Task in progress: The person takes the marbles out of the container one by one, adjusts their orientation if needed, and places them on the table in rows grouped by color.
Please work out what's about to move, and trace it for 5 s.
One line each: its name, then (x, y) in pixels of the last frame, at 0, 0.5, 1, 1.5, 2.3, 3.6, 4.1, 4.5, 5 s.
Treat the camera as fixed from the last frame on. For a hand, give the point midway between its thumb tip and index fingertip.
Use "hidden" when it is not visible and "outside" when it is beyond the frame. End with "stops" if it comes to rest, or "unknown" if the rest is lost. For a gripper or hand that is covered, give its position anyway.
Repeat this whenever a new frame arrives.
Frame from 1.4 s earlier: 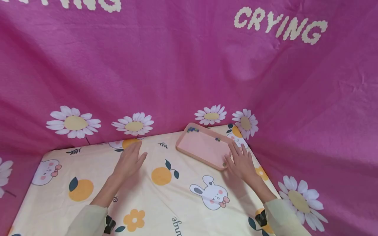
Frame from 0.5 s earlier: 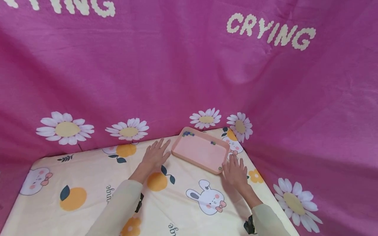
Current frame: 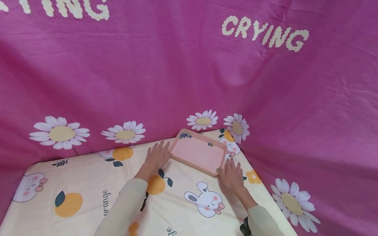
pink tray: (197, 152) (197, 152) (199, 151) (199, 151) (198, 151) (190, 154) (187, 155) (184, 156) (181, 158)

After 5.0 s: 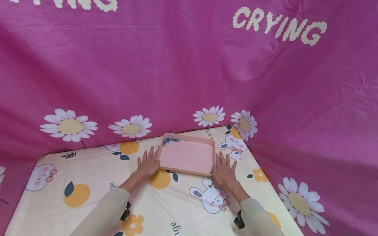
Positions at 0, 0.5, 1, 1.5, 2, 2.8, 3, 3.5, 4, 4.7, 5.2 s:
pink tray: (187, 154) (183, 157) (180, 159) (176, 164) (171, 169) (163, 169) stops
left hand: (163, 153) (158, 156) (155, 160) (150, 166) (144, 176) (137, 176) (137, 175) (137, 173) (140, 169) stops

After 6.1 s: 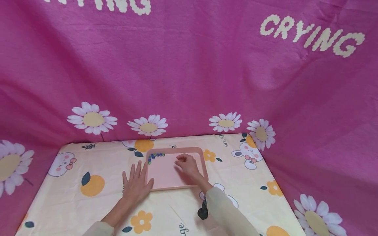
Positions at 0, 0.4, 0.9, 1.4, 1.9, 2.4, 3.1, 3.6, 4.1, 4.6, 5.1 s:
green glass marble: (164, 155) (164, 155) (164, 155) (164, 155) (164, 155) (164, 155) (164, 155) (165, 154) (168, 155) (171, 157) (174, 164)
right hand: (179, 158) (177, 155) (173, 154) (171, 154) (170, 155) (167, 155) (167, 154) (170, 155) (172, 157) (174, 157) (178, 163)

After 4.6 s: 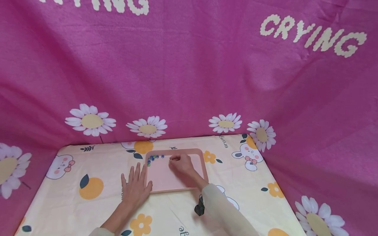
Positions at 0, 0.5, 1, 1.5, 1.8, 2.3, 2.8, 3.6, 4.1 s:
green glass marble: (171, 159) (174, 166) (170, 176) (163, 195) (160, 203) (159, 210) (159, 212) stops
right hand: (174, 159) (177, 165) (173, 175) (167, 193) (163, 201) (163, 208) stops

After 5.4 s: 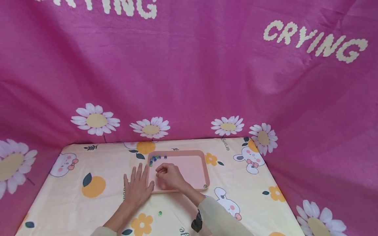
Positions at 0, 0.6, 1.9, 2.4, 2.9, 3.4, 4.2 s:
right hand: (161, 171) (162, 166) (161, 158) (161, 157) stops

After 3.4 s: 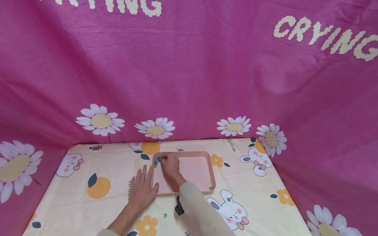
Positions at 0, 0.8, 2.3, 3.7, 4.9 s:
green glass marble: hidden hidden (160, 159) (171, 168) (176, 204)
right hand: (166, 155) (166, 156) (165, 154) (173, 166) (178, 201)

